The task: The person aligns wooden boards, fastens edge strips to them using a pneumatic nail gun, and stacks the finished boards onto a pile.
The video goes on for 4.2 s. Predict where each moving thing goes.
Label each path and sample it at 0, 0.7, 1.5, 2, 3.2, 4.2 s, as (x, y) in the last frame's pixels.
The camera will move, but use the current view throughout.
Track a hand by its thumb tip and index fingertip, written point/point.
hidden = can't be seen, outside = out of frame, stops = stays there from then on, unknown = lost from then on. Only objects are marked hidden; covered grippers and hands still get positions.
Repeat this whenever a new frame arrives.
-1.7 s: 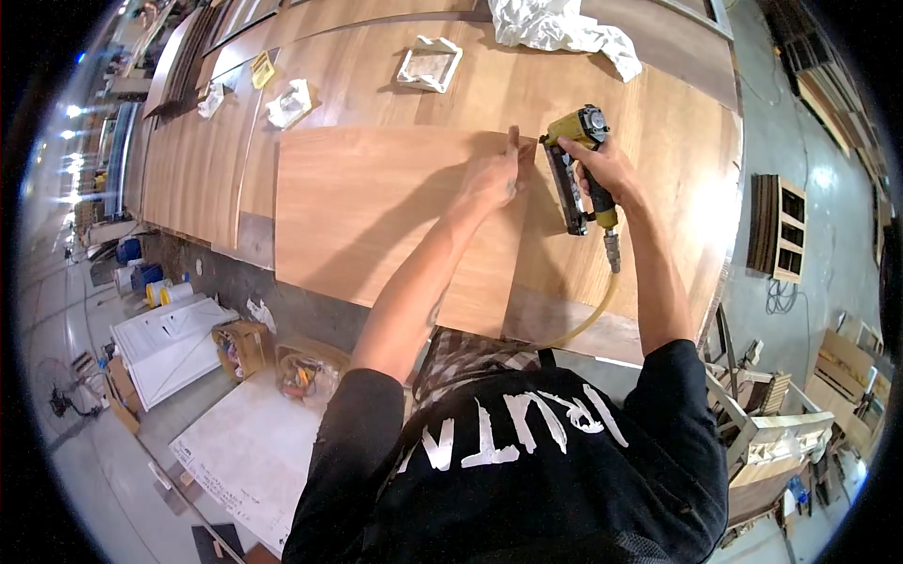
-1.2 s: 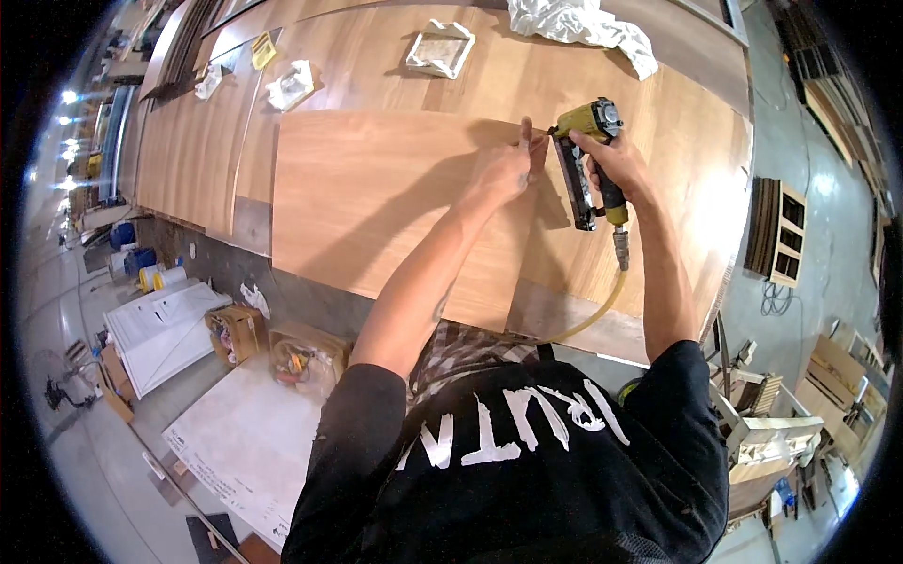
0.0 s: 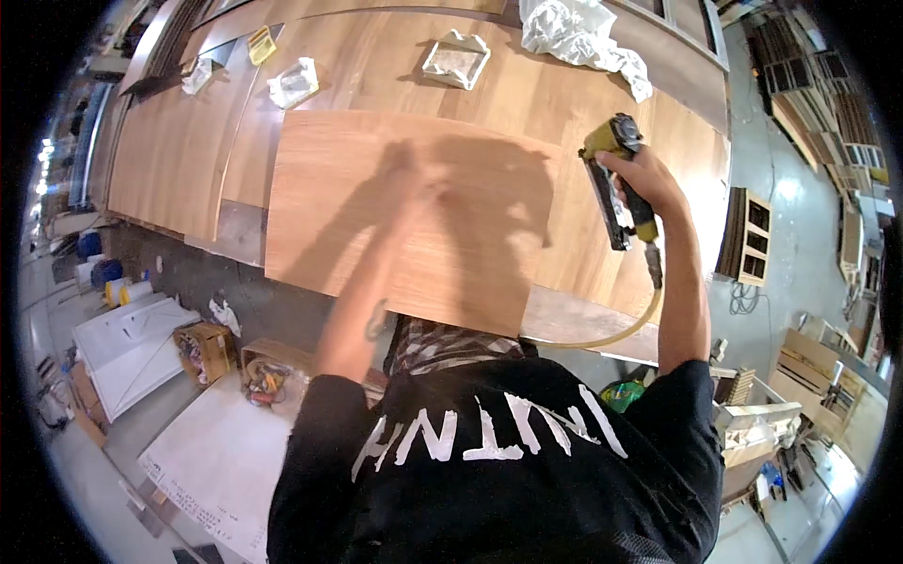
yellow pneumatic nail gun: (618, 169) (243, 88) (286, 94) (282, 97) (362, 107) (305, 92)
light wood veneer board: (409, 214) (349, 203) (376, 190) (386, 187) (427, 205) (445, 201)
left hand: (441, 185)/(411, 137) (310, 128)/(307, 130) (329, 121)/(335, 128) stops
right hand: (600, 158)/(613, 171) (220, 80)/(258, 61) (273, 100)/(295, 94) (271, 101)/(290, 95) (344, 102)/(374, 107) (290, 105)/(309, 95)

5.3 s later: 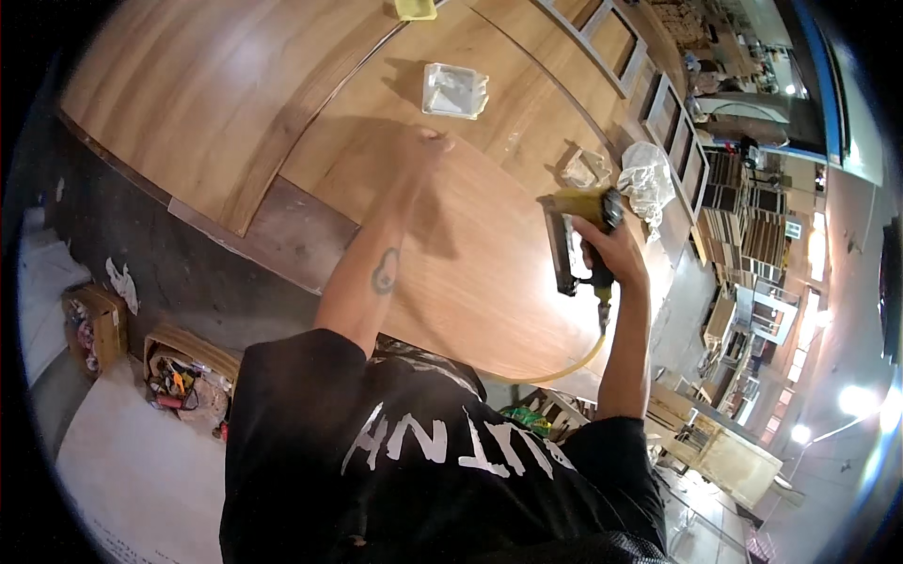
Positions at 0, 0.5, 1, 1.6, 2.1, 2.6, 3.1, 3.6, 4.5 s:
yellow pneumatic nail gun: (586, 233) (613, 277) (590, 330) (507, 444) (478, 475) (560, 440) (556, 328) (548, 274) (491, 128)
light wood veneer board: (494, 261) (495, 270) (495, 270) (495, 270) (495, 270) (511, 272) (507, 281) (530, 254) (509, 272)
left hand: (449, 143)/(436, 143) (541, 299)/(556, 237) (470, 381)/(496, 322) (309, 271)/(321, 253) (392, 185)/(383, 169) (471, 165)/(452, 146) (459, 173)/(434, 170) (441, 158)/(424, 159) (435, 159)/(425, 164)
right hand: (574, 220)/(580, 226) (642, 287)/(621, 262) (608, 345)/(597, 330) (517, 444)/(514, 441) (499, 479)/(489, 479) (577, 433)/(564, 443) (565, 326)/(557, 333) (553, 271)/(542, 290) (479, 125)/(505, 131)

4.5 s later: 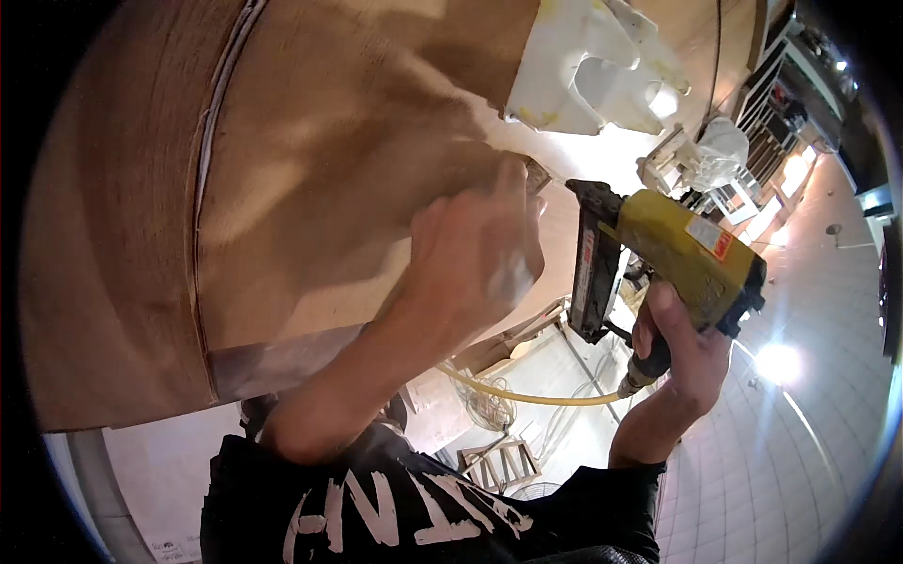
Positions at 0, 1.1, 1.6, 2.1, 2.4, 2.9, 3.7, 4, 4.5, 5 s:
yellow pneumatic nail gun: (656, 268) (655, 254) (664, 277) (659, 299) (640, 265) (637, 260) (654, 309) (604, 367) (615, 322) (633, 225)
light wood veneer board: (553, 254) (565, 253) (560, 260) (542, 263) (531, 271) (535, 272) (524, 260) (530, 243) (496, 234) (511, 245)
left hand: (537, 208)/(509, 187) (546, 217)/(522, 196) (543, 205)/(514, 186) (533, 202)/(498, 179) (538, 191)/(504, 189) (533, 195)/(499, 185) (534, 182)/(503, 167) (525, 167)/(487, 154) (508, 119)/(464, 124) (533, 160)/(491, 151)
right hand: (652, 290)/(665, 260) (633, 258)/(655, 218) (657, 277)/(657, 271) (649, 302)/(651, 290) (628, 263)/(627, 252) (619, 256)/(621, 243) (648, 306)/(645, 300) (607, 369)/(604, 360) (613, 333)/(624, 292) (627, 218)/(631, 215)

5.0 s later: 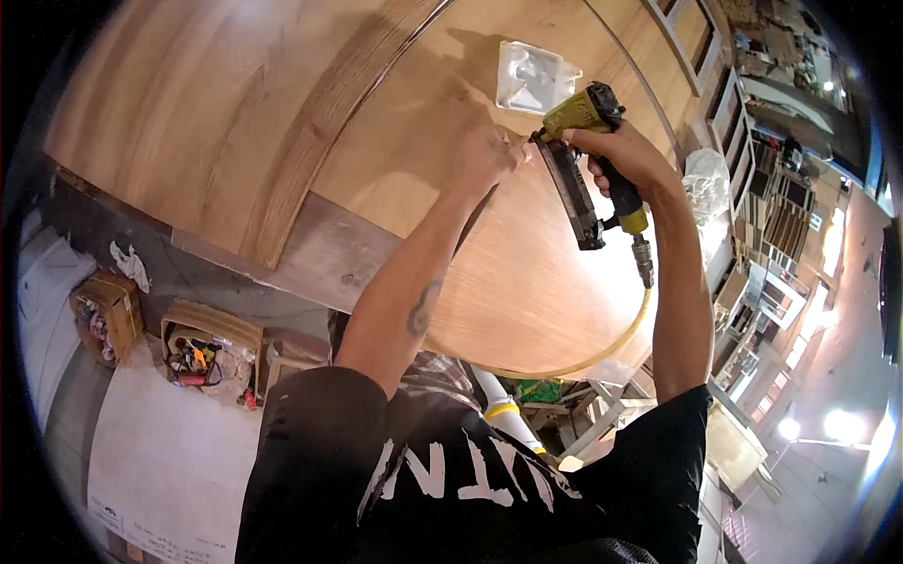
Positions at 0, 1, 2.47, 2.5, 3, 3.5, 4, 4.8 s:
yellow pneumatic nail gun: (581, 148) (608, 246) (586, 181) (586, 178) (584, 177) (583, 176) (584, 171) (592, 188)
left hand: (530, 154)/(508, 157) (530, 154)/(503, 151) (534, 155)/(520, 145) (533, 156)/(522, 144) (532, 157)/(524, 141) (535, 155)/(527, 141) (530, 157)/(527, 131) (534, 156)/(527, 131)
right hand: (569, 136)/(582, 149) (594, 242)/(601, 253) (575, 171)/(578, 183) (573, 167)/(577, 180) (573, 163)/(575, 175) (572, 163)/(576, 174) (572, 162)/(576, 173) (578, 175)/(584, 185)

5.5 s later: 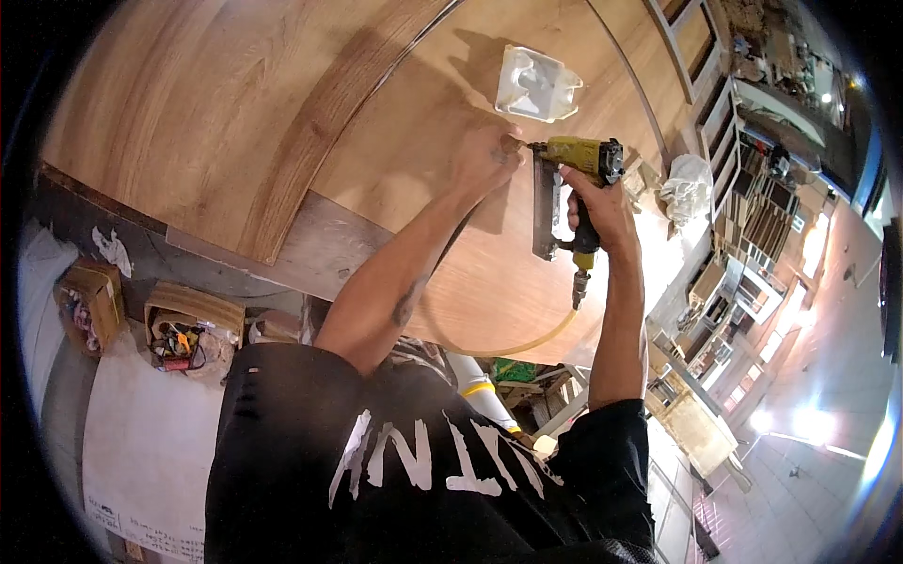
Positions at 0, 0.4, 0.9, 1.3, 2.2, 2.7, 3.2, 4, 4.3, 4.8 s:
yellow pneumatic nail gun: (574, 183) (573, 179) (569, 181) (568, 180) (602, 320) (595, 377) (613, 332) (609, 339) stops
light wood veneer board: (529, 268) (533, 268) (534, 269) (534, 268) (526, 257) (508, 238) (508, 238) (476, 258) (485, 269) (449, 316)
left hand: (522, 157)/(515, 131) (523, 157)/(516, 132) (522, 153)/(519, 134) (522, 155)/(519, 135) (518, 153)/(512, 125) (381, 203)/(360, 186) (354, 299)/(340, 277) (344, 323)/(351, 302) (391, 344)/(402, 318) (346, 366)/(352, 340)
right hand: (563, 171)/(568, 184) (563, 172)/(569, 185) (561, 171)/(564, 183) (560, 169)/(564, 184) (593, 303)/(593, 305) (594, 360)/(596, 357) (589, 320)/(600, 320) (541, 343)/(529, 346) (550, 348)/(540, 343) (488, 414)/(489, 397)

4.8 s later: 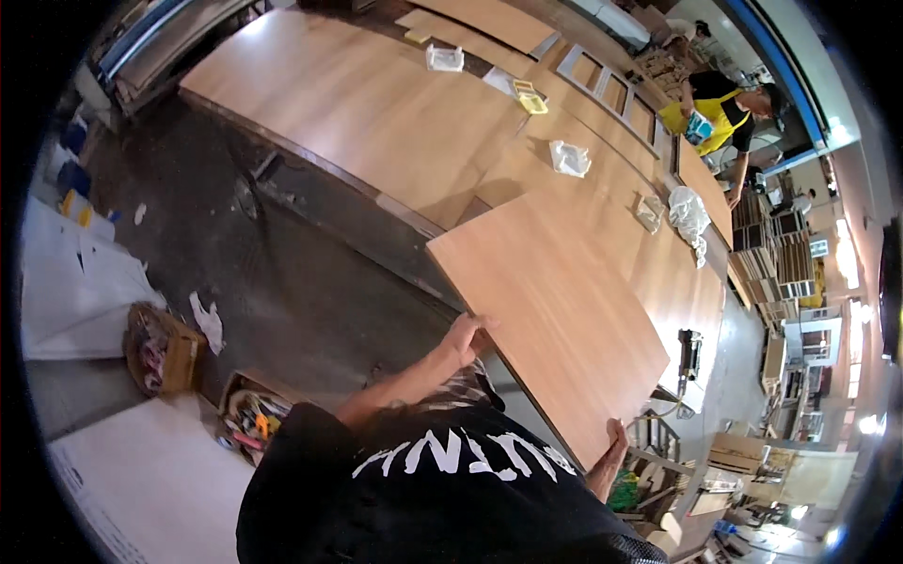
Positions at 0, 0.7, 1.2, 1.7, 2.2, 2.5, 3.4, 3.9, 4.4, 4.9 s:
light wood veneer board: (562, 317) (410, 93) (359, 49) (340, 39) (344, 25) (351, 1) outside outside outside outside
left hand: (494, 317)/(495, 308) (285, 146)/(302, 121) (248, 85)/(257, 77) (283, 13)/(296, 14) (294, 1)/(307, 2) (260, 22)/(275, 24) (275, 13)/(277, 7) outside stops
right hand: (616, 423)/(611, 414) (502, 245)/(506, 230) (388, 151)/(416, 147) (325, 72)/(342, 73) (305, 43)/(313, 45) (307, 26)/(308, 27) (351, 21)/(362, 21) (363, 10)/(374, 9) (366, 15)/(375, 14) (361, 10)/(372, 6)

